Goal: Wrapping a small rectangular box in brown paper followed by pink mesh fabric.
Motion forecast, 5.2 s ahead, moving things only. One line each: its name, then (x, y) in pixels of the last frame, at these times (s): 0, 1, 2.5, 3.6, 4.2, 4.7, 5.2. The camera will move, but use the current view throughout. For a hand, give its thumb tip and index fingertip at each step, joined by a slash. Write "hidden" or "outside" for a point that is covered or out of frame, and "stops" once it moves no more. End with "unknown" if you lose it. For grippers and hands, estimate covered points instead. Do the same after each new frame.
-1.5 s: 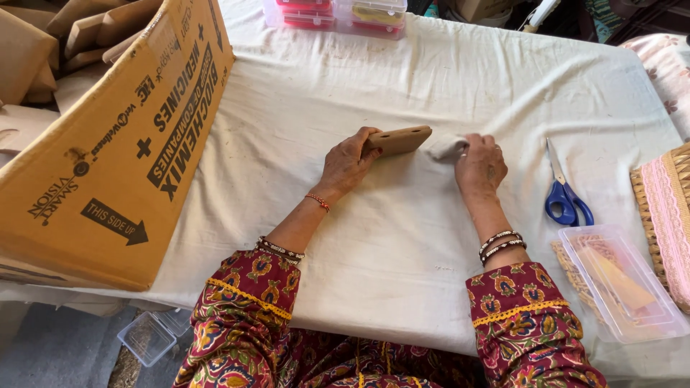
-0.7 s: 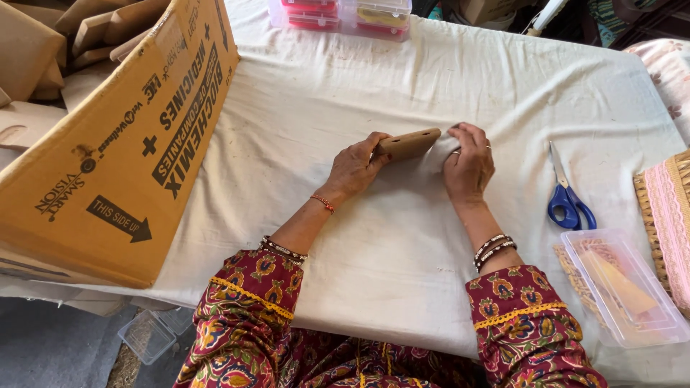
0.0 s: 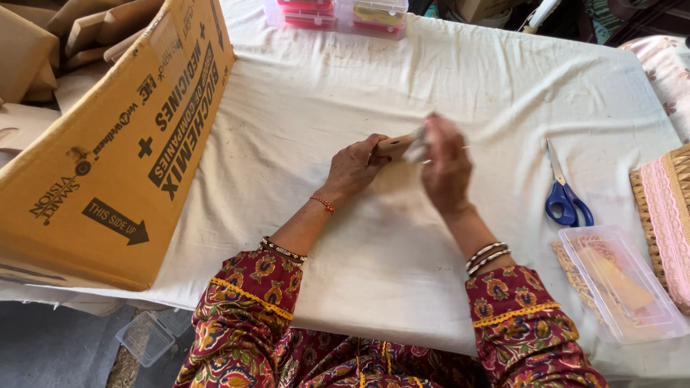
off-white cloth rag: (418, 145) (438, 145) (462, 143) (462, 143) (447, 139) (419, 126) (424, 127)
left hand: (389, 158)/(387, 142) (386, 160)/(386, 143) (380, 156)/(380, 135) (396, 164)/(393, 134) (394, 152)/(388, 140) (401, 159)/(389, 147) (403, 161)/(393, 145)
right hand: (428, 138)/(428, 120) (447, 151)/(440, 124) (410, 156)/(417, 125) (421, 148)/(430, 131) (439, 153)/(441, 140) (412, 151)/(398, 140) (429, 148)/(414, 134)

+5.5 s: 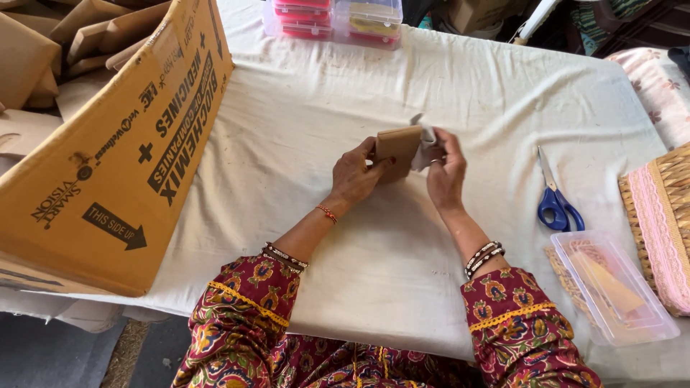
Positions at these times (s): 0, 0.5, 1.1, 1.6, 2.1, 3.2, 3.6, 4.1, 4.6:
small brown paper-wrapped box: (398, 152) (363, 122) (399, 152) (398, 154) (398, 155) (401, 155) (396, 160) (393, 169) (399, 179)
off-white cloth rag: (425, 144) (398, 155) (425, 144) (403, 143) (422, 137) (486, 157) stops
left hand: (393, 160)/(384, 146) (357, 125)/(354, 120) (385, 165)/(385, 147) (384, 166)/(380, 157) (383, 166)/(387, 148) (382, 165)/(383, 147) (379, 150)/(374, 138) (374, 157)/(364, 152) (402, 164)/(398, 142)
right hand: (435, 155)/(427, 132) (419, 165)/(406, 140) (420, 155)/(424, 129) (404, 160)/(387, 150) (431, 152)/(418, 136) (432, 140)/(439, 122) (416, 152)/(418, 140) (413, 156)/(414, 150) (478, 132)/(431, 110)

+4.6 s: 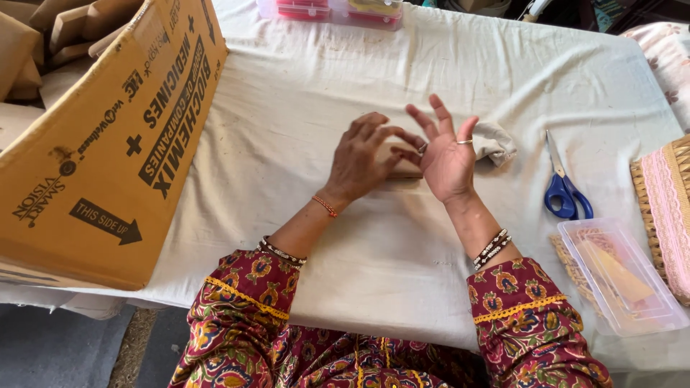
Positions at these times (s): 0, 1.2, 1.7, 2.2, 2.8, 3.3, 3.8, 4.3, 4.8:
pink mesh fabric piece: hidden hidden hidden hidden outside outside outside outside (446, 166)
left hand: (401, 153)/(395, 129) (392, 156)/(390, 161) (391, 187)/(389, 140) (386, 188)/(383, 143) (379, 156)/(372, 136) (392, 155)/(385, 138) (397, 154)/(390, 135) (399, 152)/(389, 133) (400, 166)/(395, 128)
right hand: (479, 117)/(429, 94) (436, 152)/(381, 121) (443, 120)/(422, 130) (436, 125)/(426, 129) (437, 142)/(435, 139) (683, 191)/outside outside outside (423, 161)/(429, 153)

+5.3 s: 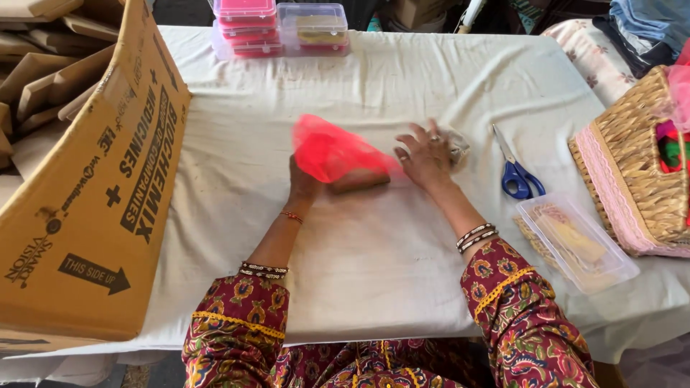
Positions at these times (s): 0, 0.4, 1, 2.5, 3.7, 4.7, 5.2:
small brown paper-wrapped box: (356, 176) (356, 176) (352, 174) (419, 134) stops
off-white cloth rag: (454, 149) (470, 147) (476, 150) stops
pink mesh fabric piece: (336, 152) (290, 145) (279, 147) (316, 158) (376, 168) (367, 190) (369, 190)
left hand: (334, 152)/(332, 145) (291, 134)/(301, 136) (285, 131)/(292, 131) (313, 140)/(321, 142) (371, 177)/(357, 130) (308, 165)/(323, 127) (352, 163)/(344, 164)
right hand: (395, 147)/(396, 132) (465, 141)/(467, 129) (356, 203)/(357, 144) (410, 149)/(443, 119) (415, 127)/(403, 127) (394, 156)/(398, 156) (392, 161)/(398, 157)

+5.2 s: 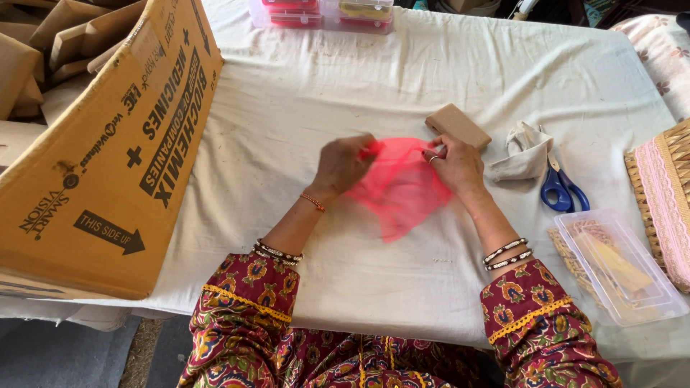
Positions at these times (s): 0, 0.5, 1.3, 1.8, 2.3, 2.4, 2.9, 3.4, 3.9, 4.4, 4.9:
pink mesh fabric piece: (399, 183) (386, 174) (391, 181) (348, 159) (355, 162) (353, 160) (346, 158) (356, 163) (374, 171) (360, 164) (369, 162)
left hand: (384, 152)/(375, 152) (360, 147)/(355, 144) (393, 175)/(391, 167) (290, 126)/(290, 123) (317, 156)/(328, 131) (318, 144)/(318, 130) (298, 108)/(293, 111) (301, 116)/(292, 103) (367, 173)/(367, 149) (332, 149)/(320, 125) (363, 156)/(363, 142)
right hand: (424, 154)/(431, 151) (354, 201)/(357, 157) (352, 198)/(346, 169) (370, 191)/(369, 169) (370, 190)/(369, 167) (374, 188)/(373, 179) (380, 188)/(378, 180) (408, 167)/(411, 170) (401, 165)/(407, 142) (405, 160)/(408, 135) (412, 155)/(423, 130)

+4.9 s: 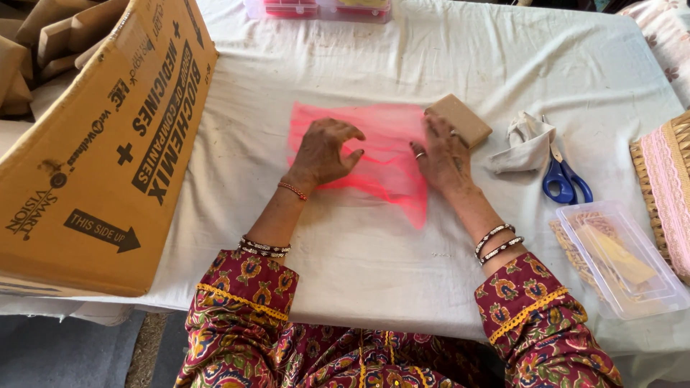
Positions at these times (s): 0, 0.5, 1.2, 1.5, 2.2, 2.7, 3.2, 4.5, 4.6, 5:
pink mesh fabric piece: (367, 156) (369, 153) (366, 154) (362, 166) (355, 162) (359, 164) (357, 175) (367, 164) stops
left hand: (360, 151)/(360, 137) (359, 169)/(355, 167) (355, 205)/(359, 203) (345, 247)/(350, 243) (322, 151)/(308, 120) (337, 215)/(339, 194) (343, 183)/(342, 165) (374, 182)/(371, 152) (374, 180)/(370, 154) (359, 150)/(354, 136)
right hand: (410, 149)/(421, 123) (426, 131)/(431, 115) (390, 168)/(388, 146) (388, 164)/(386, 142) (383, 172)/(388, 136) (384, 170)/(389, 136) (385, 171)/(390, 137) (453, 128)/(477, 99) stops

